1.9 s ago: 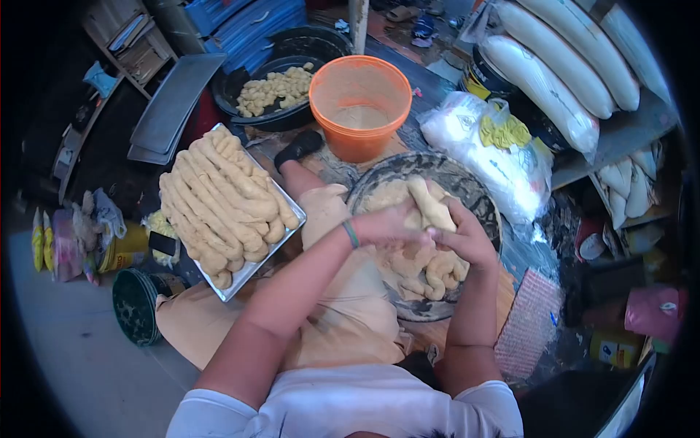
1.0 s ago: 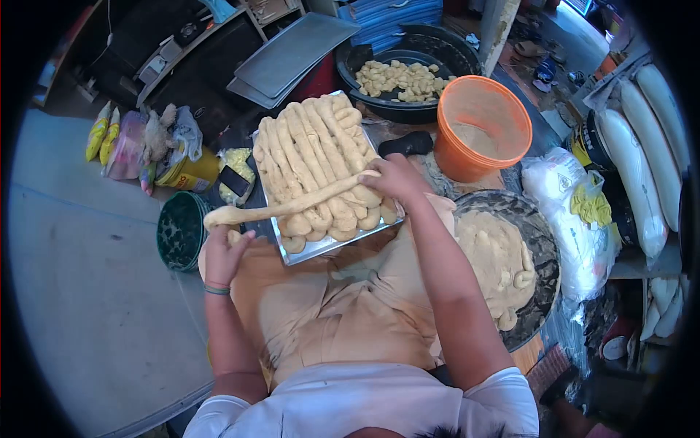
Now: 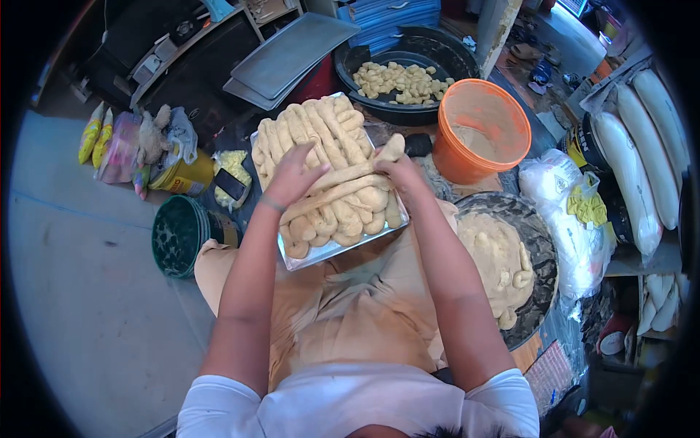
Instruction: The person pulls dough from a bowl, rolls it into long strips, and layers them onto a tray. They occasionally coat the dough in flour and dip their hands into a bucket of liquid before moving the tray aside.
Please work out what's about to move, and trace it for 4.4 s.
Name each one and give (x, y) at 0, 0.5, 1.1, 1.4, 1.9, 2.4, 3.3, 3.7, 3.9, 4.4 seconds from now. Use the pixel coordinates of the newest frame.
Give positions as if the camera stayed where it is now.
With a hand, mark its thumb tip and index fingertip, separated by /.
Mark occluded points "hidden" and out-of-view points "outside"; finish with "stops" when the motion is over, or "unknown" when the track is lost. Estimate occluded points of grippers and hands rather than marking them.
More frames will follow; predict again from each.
long dough rope: (334, 186) (333, 185) (328, 190) (327, 190) (327, 186) (334, 182) (321, 197) (334, 190) (331, 193) (343, 192)
left hand: (327, 167)/(312, 142) (288, 207)/(281, 196) (266, 207)/(267, 200) (276, 219)/(270, 203) (257, 214)/(253, 195) (272, 221)/(273, 209) (311, 223)/(295, 190) (324, 187)/(321, 175) (309, 187)/(310, 180) (316, 211)/(306, 182)
right hand: (374, 167)/(375, 156) (379, 181)/(387, 154) (382, 175)/(384, 160) (379, 170)/(381, 160) (402, 144)/(405, 138) (454, 131)/(463, 126) (352, 206)/(333, 171) (367, 195)/(357, 156) (364, 193)/(357, 155) (364, 202)/(367, 159)

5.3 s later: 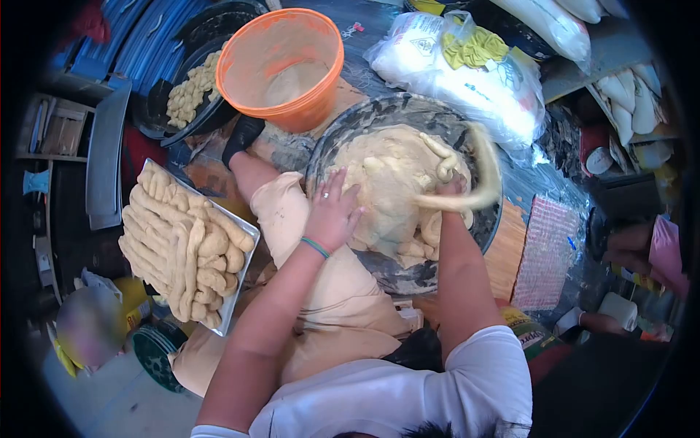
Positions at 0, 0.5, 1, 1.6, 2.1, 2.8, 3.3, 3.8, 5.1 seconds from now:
floured dough rope: (485, 186) (455, 152) (404, 190) (386, 247) (349, 207) (344, 213) (345, 183) (342, 198) (131, 343)
left hand: (361, 209)/(356, 185) (353, 201)/(348, 185) (345, 197)/(341, 181) (342, 196)/(338, 181) (339, 196)/(337, 182) (339, 198)/(339, 186) (328, 195)/(331, 186) (338, 209)/(340, 191) (74, 353)/(75, 337)
right hand: (438, 183)/(455, 170) (465, 152)/(459, 146) (403, 186)/(396, 175) (341, 242)/(340, 219) (348, 219)/(343, 197) (339, 224)/(341, 215) (334, 234)/(341, 211) (349, 246)/(353, 243) (155, 308)/(144, 301)

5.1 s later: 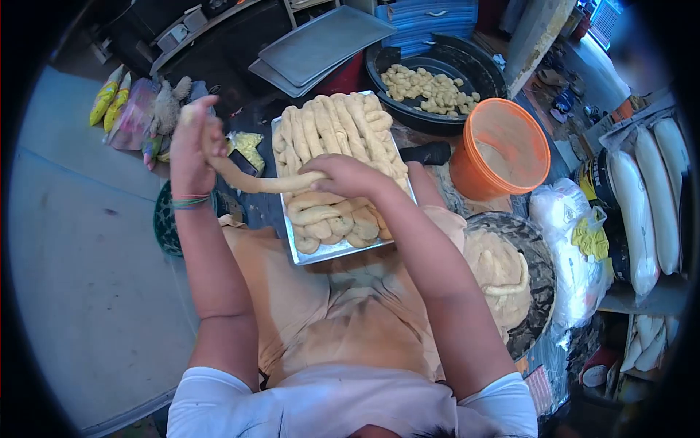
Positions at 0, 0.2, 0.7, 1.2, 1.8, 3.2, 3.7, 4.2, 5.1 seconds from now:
floured dough rope: (262, 184) (282, 186) (321, 163) (331, 163) (337, 165) (370, 169) stops
pale thick dough rope: (518, 286) (518, 286) (518, 286) (518, 286) (518, 286) (518, 286) (526, 279) (520, 252) (496, 253)
left hand: (197, 105)/(215, 100) (307, 102)/(306, 103) (297, 174)/(290, 159) (312, 195)/(314, 183) (311, 178)/(312, 166) (349, 182)/(344, 160) (415, 182)/(415, 156) (509, 252)/(514, 234) (490, 259)/(495, 248)
right hand: (314, 191)/(305, 174) (313, 191)/(307, 178) (356, 160)/(357, 142) (361, 154)/(360, 149) (367, 155)/(368, 144) (425, 153)/(428, 140) (510, 261)/(526, 272) (502, 262)/(510, 249) (499, 254)/(508, 251)

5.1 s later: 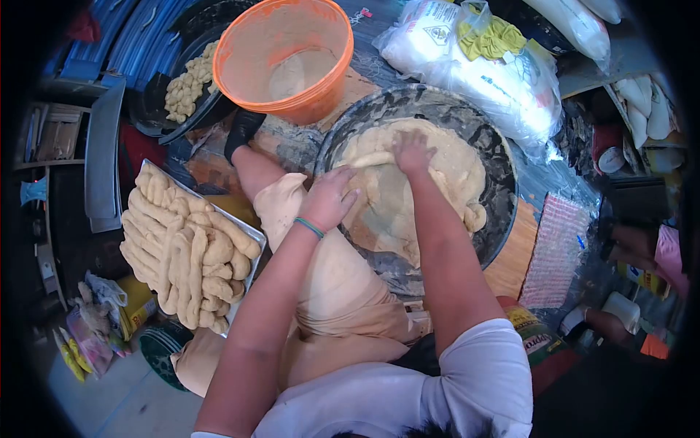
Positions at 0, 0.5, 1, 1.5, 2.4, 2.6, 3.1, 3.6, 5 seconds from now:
pale thick dough rope: (375, 160) (387, 198) (392, 211) (390, 200) (394, 198) (399, 197) (458, 185) (455, 190) (120, 312)
left hand: (356, 192)/(354, 171) (358, 193)/(356, 175) (358, 193)/(356, 178) (353, 194)/(351, 181) (353, 196)/(353, 185) (349, 197)/(347, 187) (351, 195)/(350, 186) (355, 194)/(353, 184) (103, 333)/(105, 327)
right hand: (390, 148)/(399, 133) (405, 214)/(415, 189) (421, 239)/(426, 215) (422, 222)/(425, 206) (418, 219)/(427, 198) (435, 197)/(441, 183) (404, 196)/(419, 173) (404, 209)/(411, 190) (147, 242)/(138, 222)

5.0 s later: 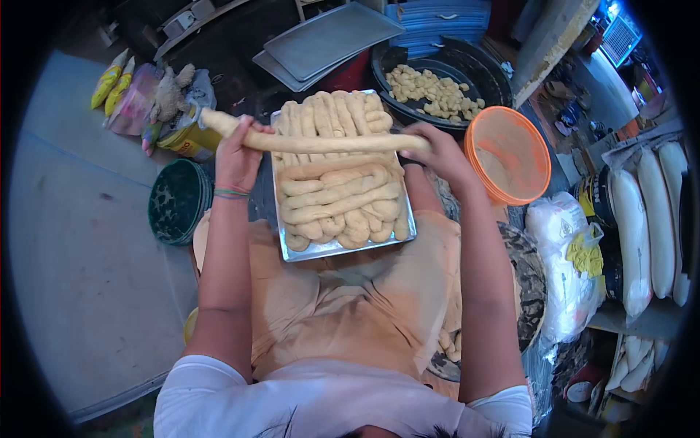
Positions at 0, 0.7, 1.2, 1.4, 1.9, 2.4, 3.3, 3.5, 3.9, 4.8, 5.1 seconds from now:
extra-long dough rope: hidden hidden hidden hidden hidden (471, 334) (546, 308) (489, 271) (472, 283) (469, 266) (466, 271)
left hand: (245, 120)/(253, 120) (295, 141)/(297, 135) (298, 149)/(299, 137) (300, 152)/(303, 137) (468, 222)/(479, 200) (488, 282)/(487, 272) (489, 276)/(486, 272) (487, 270)/(485, 267) (485, 270)/(485, 267) (483, 266)/(484, 264) (482, 265)/(478, 265)
right hand: (405, 154)/(408, 136) (358, 143)/(365, 125) (318, 156)/(325, 137) (344, 150)/(357, 126) (487, 302)/(500, 308) (460, 335)/(482, 327) (546, 317)/(546, 309) (475, 299)/(483, 286) (454, 319)/(456, 303) (461, 273)/(473, 268) (468, 270)/(473, 265)

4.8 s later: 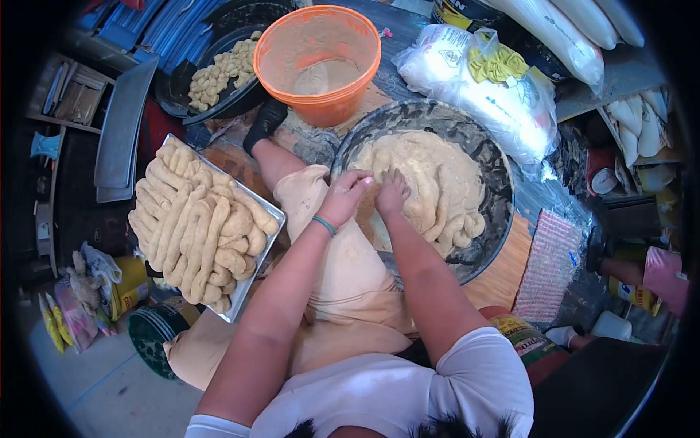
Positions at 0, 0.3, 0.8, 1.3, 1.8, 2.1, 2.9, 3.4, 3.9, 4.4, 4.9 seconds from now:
extra-long dough rope: (382, 175) (380, 183) (381, 175) (324, 141) (305, 165) (379, 183) (151, 217) (99, 280) (67, 249) (63, 257) (104, 233)
left hand: (368, 180)/(371, 176) (367, 181)/(368, 181) (381, 160)/(391, 166) (270, 79)/(293, 77) (215, 104)/(243, 106) (373, 224)/(375, 192) (50, 266)/(46, 226) (50, 341)/(43, 323) unknown
right hand: (380, 188)/(386, 173) (379, 182)/(383, 171) (387, 190)/(407, 157) (400, 214)/(403, 187) (363, 200)/(367, 189) (377, 202)/(369, 187) (364, 188)/(365, 176) (161, 175)/(155, 156) (174, 202)/(168, 187) (138, 198)/(135, 188) (129, 154)/(131, 160)

